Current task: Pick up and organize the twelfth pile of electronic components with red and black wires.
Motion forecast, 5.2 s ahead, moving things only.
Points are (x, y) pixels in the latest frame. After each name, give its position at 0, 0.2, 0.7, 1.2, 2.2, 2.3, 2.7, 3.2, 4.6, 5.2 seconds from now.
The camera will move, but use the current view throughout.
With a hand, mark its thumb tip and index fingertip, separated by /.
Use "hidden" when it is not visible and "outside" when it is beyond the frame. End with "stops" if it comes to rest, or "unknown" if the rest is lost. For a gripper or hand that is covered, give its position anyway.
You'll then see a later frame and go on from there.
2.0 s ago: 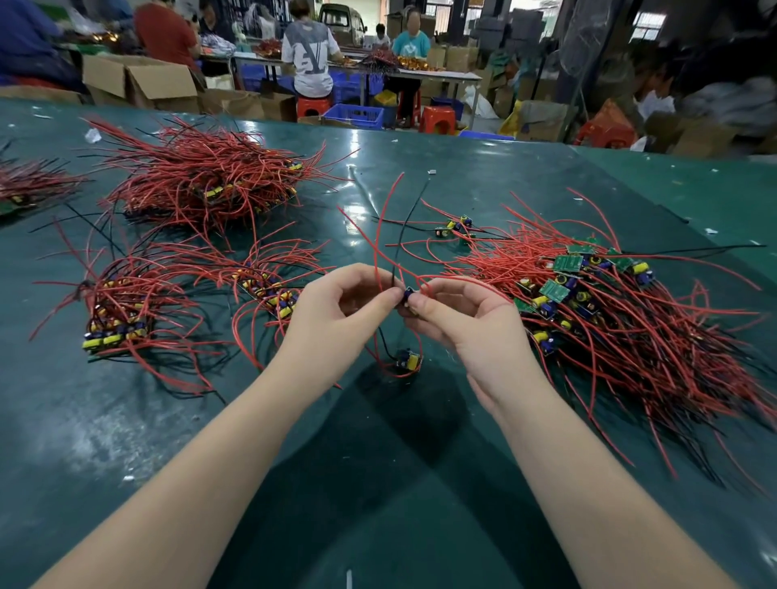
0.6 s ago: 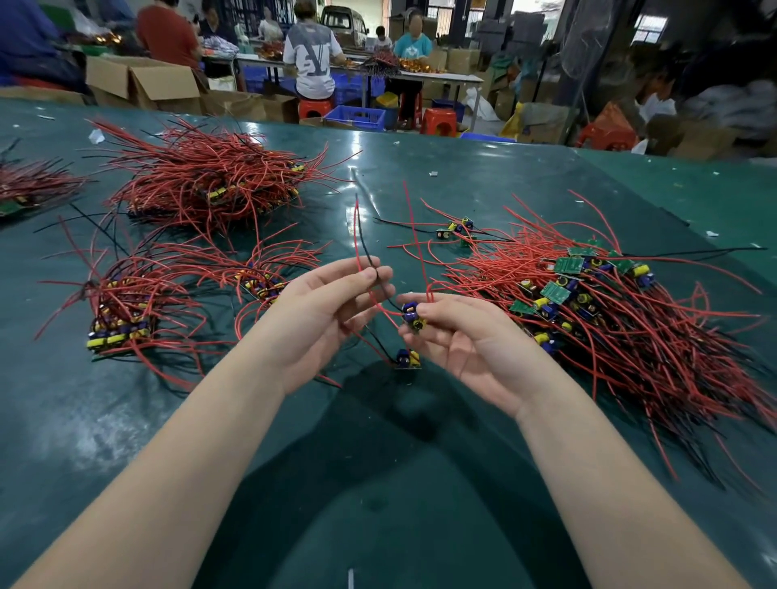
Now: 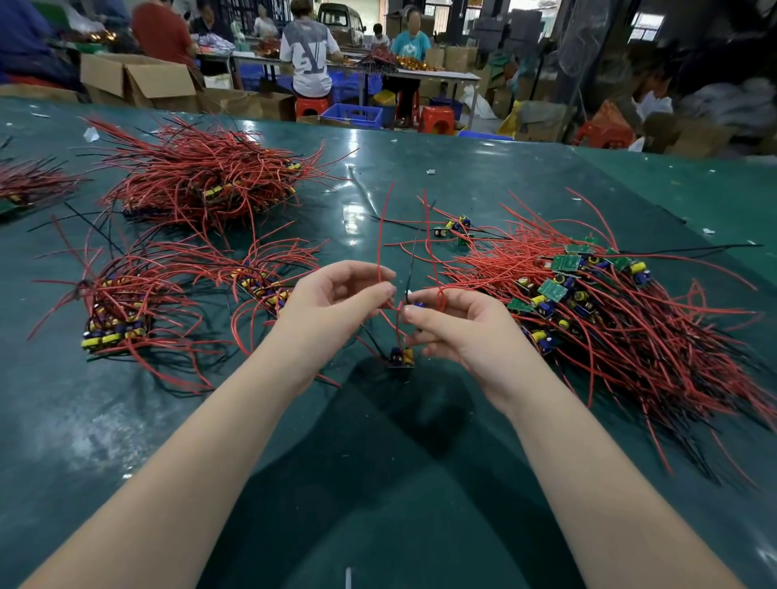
small circuit board with red and black wires: (415, 308) (411, 302) (410, 315) (402, 319) (408, 314) (408, 312) (402, 312) (413, 329) (432, 334) (425, 336)
left hand: (388, 286)/(396, 275) (395, 295)/(395, 277) (393, 292)/(389, 277) (369, 274)/(372, 264) (382, 288)/(376, 274) (380, 283)/(374, 270) (381, 281)/(369, 273) (378, 275)/(372, 267) (369, 268)/(376, 262) (359, 269)/(376, 264)
right hand: (400, 313)/(405, 301) (405, 306)/(404, 295) (392, 318)/(396, 308) (388, 322)/(386, 313) (387, 322)/(395, 309) (388, 320)/(392, 309) (381, 322)/(385, 305) (398, 319)/(397, 315) (406, 315)/(421, 328) (397, 315)/(409, 333)

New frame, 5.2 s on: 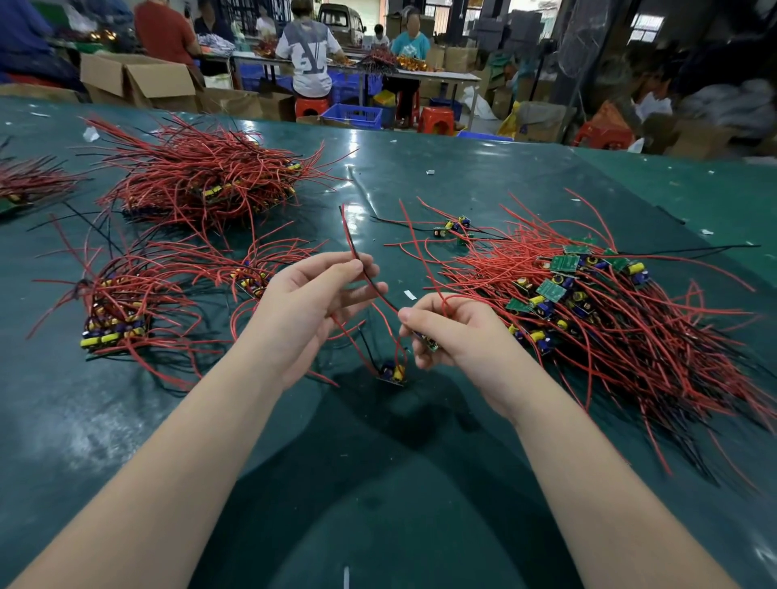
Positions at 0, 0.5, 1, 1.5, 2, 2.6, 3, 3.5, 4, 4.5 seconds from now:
small circuit board with red and black wires: (425, 336) (437, 329) (437, 327) (439, 323) (433, 319) (431, 297) (414, 292) (405, 288) (398, 278) (403, 285)
left hand: (359, 269)/(375, 264) (353, 262)/(356, 259) (340, 256)/(341, 244) (322, 244)/(334, 248) (329, 254)/(338, 255) (324, 233)/(360, 237) (411, 306)/(410, 285) (407, 299)/(403, 284) (391, 279)/(400, 276) (409, 295)/(401, 277)
right hand: (396, 315)/(409, 333) (409, 306)/(415, 321) (409, 305)/(415, 319) (410, 297)/(421, 313) (408, 296)/(408, 310) (427, 282)/(413, 283) (419, 288)/(424, 278) (421, 284)/(414, 276) (424, 275)/(415, 265) (426, 276)/(428, 273)

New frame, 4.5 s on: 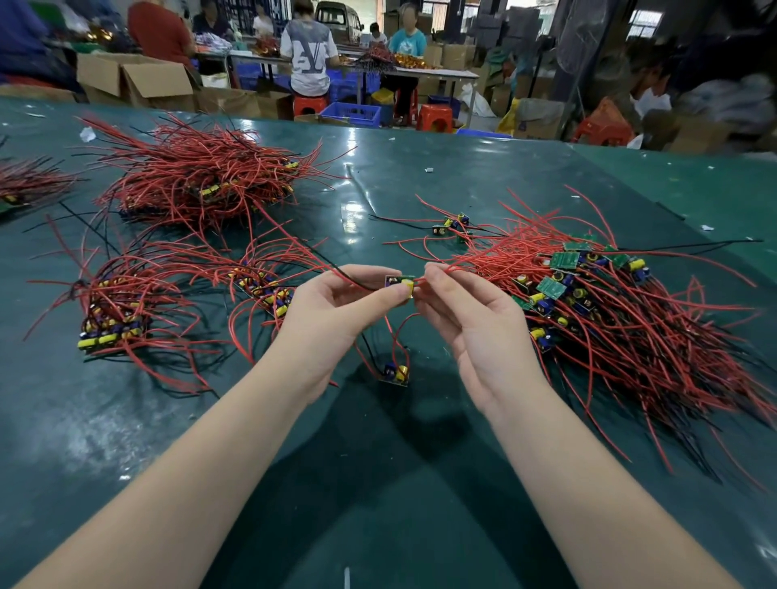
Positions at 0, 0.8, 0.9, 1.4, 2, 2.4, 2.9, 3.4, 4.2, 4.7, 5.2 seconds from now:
right hand: (424, 275)/(426, 272) (440, 263)/(440, 264) (442, 263)/(442, 263) (456, 256)/(453, 256) (460, 261)/(464, 242) (449, 271)/(459, 261) (462, 268)/(453, 253) (480, 266)/(474, 258) (441, 273)/(434, 264) (430, 284)/(433, 277) (444, 269)/(440, 266)

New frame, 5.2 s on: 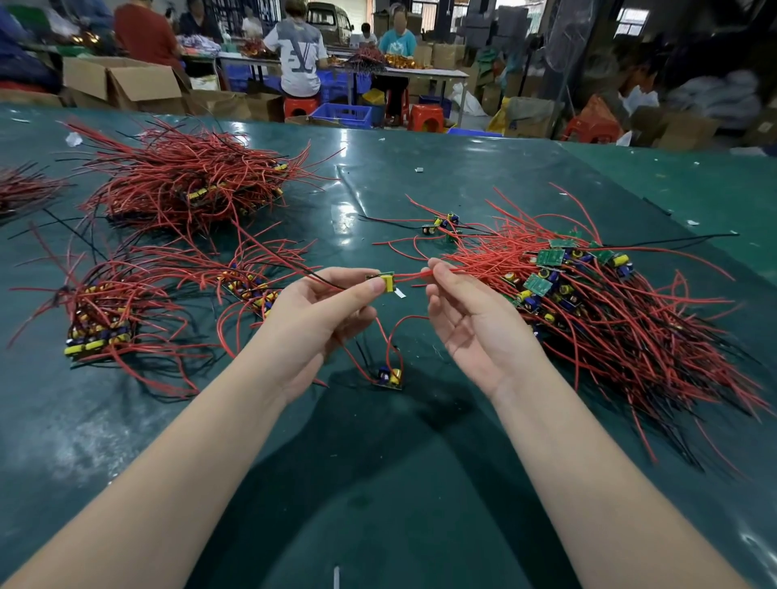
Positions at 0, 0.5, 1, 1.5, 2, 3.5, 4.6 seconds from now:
right hand: (431, 269)/(426, 266) (421, 286)/(424, 276) (445, 268)/(438, 255) (438, 277)/(439, 269) (450, 275)/(443, 277) (480, 267)/(486, 276) (492, 260)/(465, 252)

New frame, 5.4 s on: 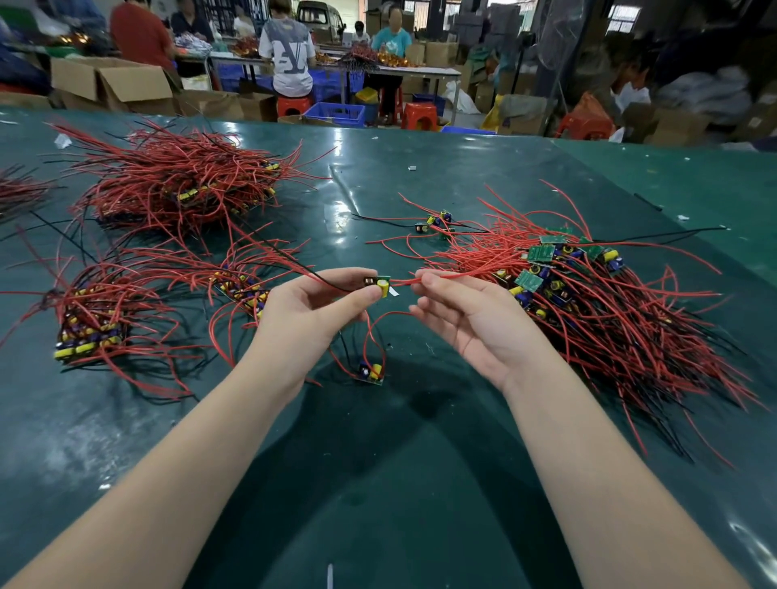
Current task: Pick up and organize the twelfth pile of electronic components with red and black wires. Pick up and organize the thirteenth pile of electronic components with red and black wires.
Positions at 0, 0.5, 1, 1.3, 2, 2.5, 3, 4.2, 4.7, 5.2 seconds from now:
small circuit board with red and black wires: (378, 285) (376, 279) (383, 281) (394, 281) (415, 257) (560, 141) (575, 236) stops
small circuit board with red and black wires: (370, 370) (370, 370) (370, 370) (370, 370) (370, 370) (370, 370) (370, 370) (352, 316) (348, 308) (347, 309)
left hand: (380, 293)/(378, 278) (367, 284)/(378, 273) (351, 276)/(372, 269) (362, 286)/(377, 276) (340, 256)/(372, 251) (383, 305)/(393, 271) (381, 299)/(382, 285) (343, 279)/(327, 214) (367, 302)/(380, 295) (358, 302)/(368, 297)
right hand: (420, 278)/(415, 277) (417, 277)/(410, 277) (398, 292)/(398, 272) (390, 293)/(396, 283) (422, 263)/(412, 256) (549, 140)/(547, 141) (578, 238)/(578, 236) (377, 333)/(384, 330) (386, 330)/(384, 321) (368, 315)/(376, 323)

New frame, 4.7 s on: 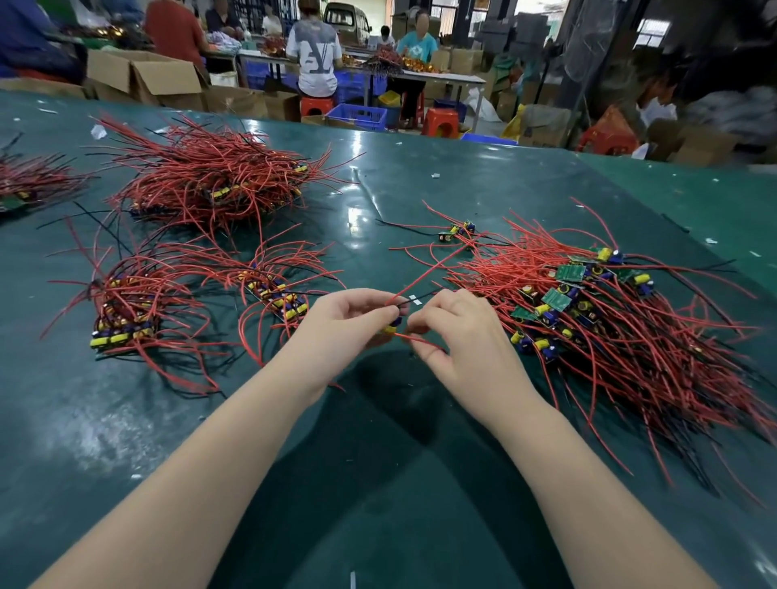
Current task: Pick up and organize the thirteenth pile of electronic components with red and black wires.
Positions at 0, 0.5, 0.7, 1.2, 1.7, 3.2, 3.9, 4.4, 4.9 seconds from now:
small circuit board with red and black wires: (393, 323) (395, 324) (401, 316) (399, 310) (416, 303) (429, 325) (430, 331) (435, 316) (424, 326)
left hand: (396, 311)/(410, 305) (387, 311)/(398, 307) (389, 303)/(392, 297) (386, 292)/(393, 284) (392, 292)/(406, 276) (409, 301)/(418, 292) (407, 307)/(410, 295) (398, 293)/(401, 283) (393, 296)/(397, 284)
right hand: (413, 340)/(412, 331) (398, 325)/(404, 333) (391, 327)/(408, 320) (390, 328)/(388, 319) (406, 315)/(401, 305) (406, 329)/(392, 342) (402, 333)/(396, 353) (411, 324)/(413, 320) (399, 339)/(409, 329)

